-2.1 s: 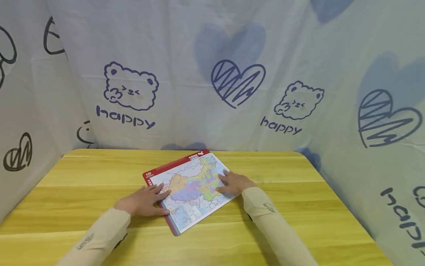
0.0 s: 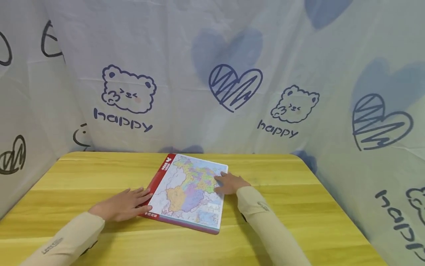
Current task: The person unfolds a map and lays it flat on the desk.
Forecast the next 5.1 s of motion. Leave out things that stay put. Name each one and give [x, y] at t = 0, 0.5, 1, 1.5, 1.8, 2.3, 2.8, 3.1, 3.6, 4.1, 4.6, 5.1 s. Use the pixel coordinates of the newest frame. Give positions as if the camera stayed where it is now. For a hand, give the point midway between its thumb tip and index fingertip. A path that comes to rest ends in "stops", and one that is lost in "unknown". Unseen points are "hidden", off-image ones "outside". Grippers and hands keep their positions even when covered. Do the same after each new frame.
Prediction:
folding map with red border: [189, 191] [184, 189] [184, 189] [184, 189] [183, 190] [183, 189] [184, 189] [184, 189] [184, 188] [185, 186] [188, 183] [190, 178]
left hand: [154, 199] [153, 210] [153, 208] [153, 209] [153, 208] [153, 208] [154, 209] [154, 209] [154, 207] stops
right hand: [213, 180] [207, 174] [200, 180] [188, 198] [192, 206] [193, 207] [192, 211] [193, 215] [190, 214] [192, 207] [193, 197] [198, 183]

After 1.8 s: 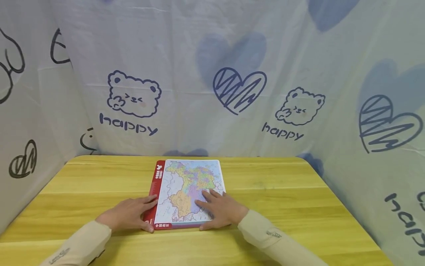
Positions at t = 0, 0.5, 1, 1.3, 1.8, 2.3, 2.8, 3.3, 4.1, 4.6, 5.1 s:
folding map with red border: [188, 193] [188, 193] [188, 193] [188, 192] [188, 191] [190, 190] [192, 186] [194, 182] [204, 180] [209, 179] [214, 179]
right hand: [197, 209] [197, 210] [197, 215] [198, 218] [195, 218] [197, 211] [198, 200] [203, 187] [221, 177] [238, 171] [249, 171]

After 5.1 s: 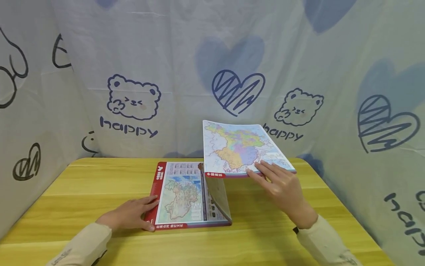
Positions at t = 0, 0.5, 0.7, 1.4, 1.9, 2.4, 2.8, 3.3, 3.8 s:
folding map with red border: [214, 180] [220, 180] [220, 179] [221, 176] [219, 172] [213, 176] [212, 179] [209, 186] hidden
left hand: [159, 211] [160, 211] [157, 212] [145, 212] [134, 212] [121, 207] [117, 207] [107, 207] unknown
right hand: [250, 171] [262, 172] [265, 172] [276, 171] [281, 170] [287, 174] [287, 179] [286, 191] unknown

